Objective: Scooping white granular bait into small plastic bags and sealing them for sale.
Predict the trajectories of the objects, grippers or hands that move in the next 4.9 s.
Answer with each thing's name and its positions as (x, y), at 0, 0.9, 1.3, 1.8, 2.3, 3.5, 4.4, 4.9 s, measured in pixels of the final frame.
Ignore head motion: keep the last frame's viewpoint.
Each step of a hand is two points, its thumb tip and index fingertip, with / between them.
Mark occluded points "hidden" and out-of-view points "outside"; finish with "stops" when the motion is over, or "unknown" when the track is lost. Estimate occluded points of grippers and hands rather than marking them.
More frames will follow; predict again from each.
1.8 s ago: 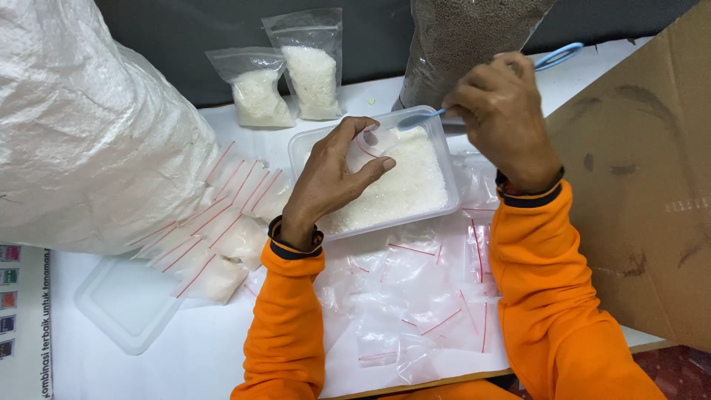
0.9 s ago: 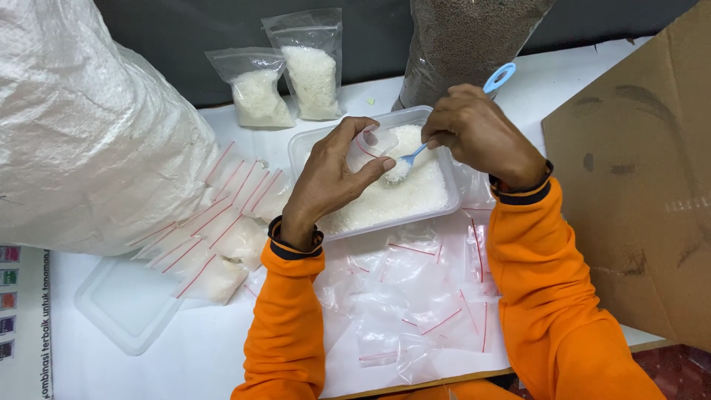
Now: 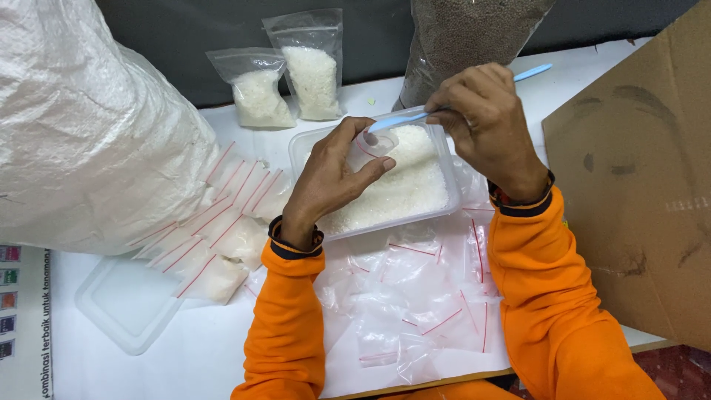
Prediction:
light blue plastic spoon: (458, 100) (440, 130) (459, 120) (488, 98) (497, 87) (482, 111) (489, 88) (443, 128)
right hand: (425, 109)/(431, 108) (410, 157)/(415, 159) (431, 137)/(436, 136) (457, 104)/(456, 104) (456, 94)/(462, 98) (452, 123)/(451, 121) (451, 101)/(449, 106) (412, 155)/(417, 158)

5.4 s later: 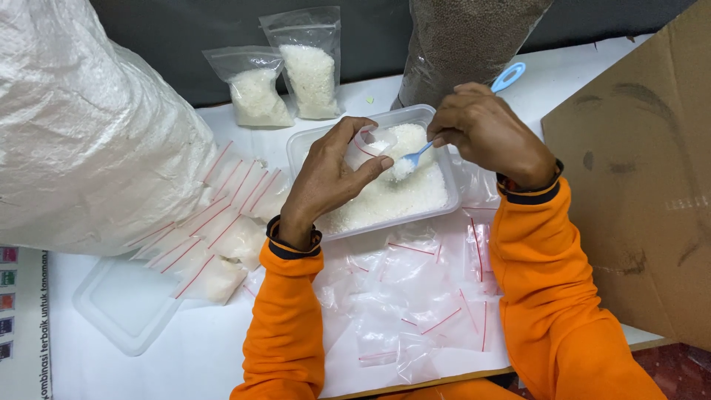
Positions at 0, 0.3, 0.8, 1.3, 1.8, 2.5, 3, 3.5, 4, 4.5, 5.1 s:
light blue plastic spoon: (458, 121) (488, 100) (479, 91) (425, 150) stops
small red-striped zip bag with white granules: (371, 146) (373, 145) (372, 145) (368, 144) (359, 146) (398, 149) (382, 124) (379, 122) (387, 133) (387, 141) (383, 143)
left hand: (386, 161)/(374, 126) (388, 160)/(375, 128) (388, 160)/(374, 128) (386, 160)/(373, 126) (379, 164)/(368, 123) (397, 185)/(380, 116) (391, 152)/(362, 150) (383, 145)/(372, 137) (387, 148)/(380, 143) (369, 133)/(373, 130) (370, 139)/(374, 139)
right hand: (433, 138)/(436, 138) (460, 105)/(460, 109) (438, 98)/(447, 96) (409, 159)/(408, 145) (377, 169)/(376, 156) (417, 138)/(416, 144) (407, 150)/(420, 72) (390, 142)/(387, 119) (406, 114)/(404, 109) (396, 122)/(395, 119) (392, 134)/(392, 129)

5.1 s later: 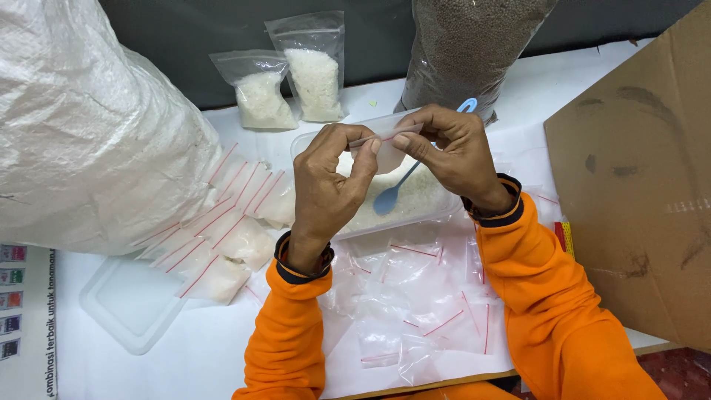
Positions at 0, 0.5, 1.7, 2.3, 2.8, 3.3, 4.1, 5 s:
small red-striped zip bag with white granules: (386, 146) (387, 150) (326, 200) (228, 298) (226, 292) stops
small empty red-striped zip bag: (414, 246) (414, 246) (414, 246) (414, 246) (414, 246) (414, 246) (418, 244) (426, 176)
left hand: (373, 141)/(377, 141) (386, 145)/(387, 140) (327, 235)/(309, 225) (241, 310)/(228, 310) (219, 325)/(208, 329) (414, 290)/(413, 248) (427, 253)/(419, 248) (412, 173)/(417, 148)
right hand: (395, 136)/(395, 131) (397, 140)/(397, 137) (349, 213)/(349, 192) (257, 295)/(249, 289) (282, 297)/(269, 284) (443, 168)/(437, 144) (457, 173)/(450, 148) (433, 188)/(425, 141)

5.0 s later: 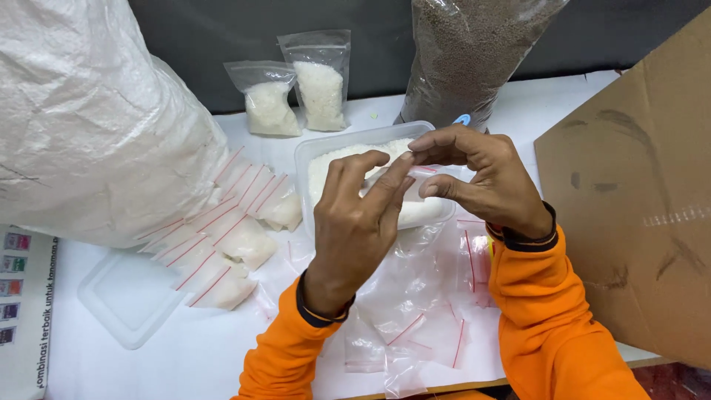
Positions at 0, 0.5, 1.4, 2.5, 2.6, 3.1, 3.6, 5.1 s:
small empty red-striped zip bag: (417, 180) (396, 158) (399, 152) (398, 150) (398, 149) (398, 144) (398, 141) (386, 160)
left hand: (404, 177)/(409, 154) (402, 177)/(401, 158) (389, 169)/(390, 157) (396, 173)/(388, 160) (395, 172)/(387, 159) (391, 169)/(385, 158) (387, 163)/(388, 163) (404, 183)/(380, 123)
right hand: (423, 191)/(416, 149) (417, 164)/(435, 100) (415, 144)/(416, 122) (406, 152)/(412, 118) (406, 152)/(411, 119) (408, 151)/(409, 117) (397, 150)/(402, 113) (385, 189)/(388, 155)

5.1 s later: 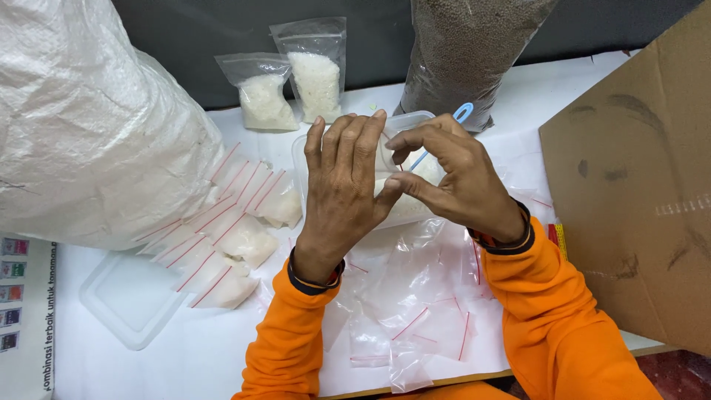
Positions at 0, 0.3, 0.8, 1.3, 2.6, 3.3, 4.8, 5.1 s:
light blue plastic spoon: (421, 159) (421, 159) (421, 159) (421, 159) (421, 159) (421, 159) (401, 172) (428, 152)
small empty red-striped zip bag: (388, 153) (388, 145) (394, 147) (393, 145) (383, 148) (378, 146) (335, 129) (334, 128)
left hand: (406, 177)/(380, 114) (395, 157)/(381, 114) (403, 154)/(385, 115) (401, 151)/(389, 120) (409, 161)/(378, 118) (406, 154)/(376, 117) (360, 132)/(322, 99) (361, 133)/(322, 101)
right hand: (387, 184)/(390, 148) (387, 163)/(381, 149) (395, 165)/(386, 159) (400, 166)/(383, 156) (388, 164)/(382, 164) (391, 156)/(382, 155) (384, 193)/(372, 200) (406, 176)/(390, 178)

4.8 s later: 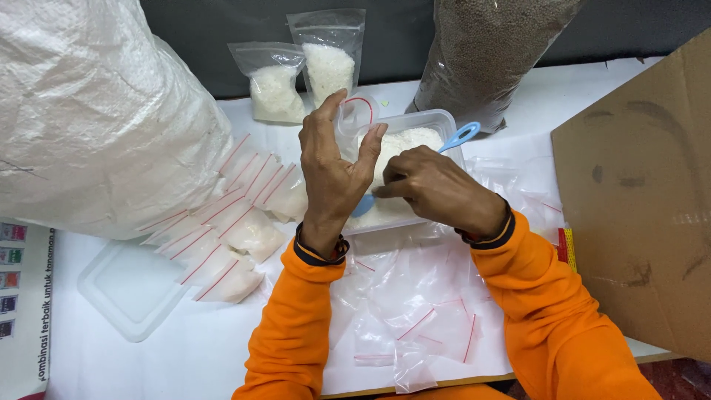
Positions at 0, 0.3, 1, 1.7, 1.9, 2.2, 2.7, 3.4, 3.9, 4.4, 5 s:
light blue plastic spoon: (416, 169) (444, 151) (426, 169) (405, 175) (447, 159) (422, 157) (438, 142) (444, 155) (412, 173) (404, 182) (400, 179)
right hand: (396, 190)/(383, 197) (419, 174)/(404, 175) (403, 188)/(387, 196) (385, 188)/(369, 199) (419, 172)/(406, 183) (395, 168)/(382, 173) (411, 147)/(392, 149) (422, 164)/(400, 171) (393, 184)/(378, 193) (388, 195)/(370, 203) (377, 191)/(361, 204)

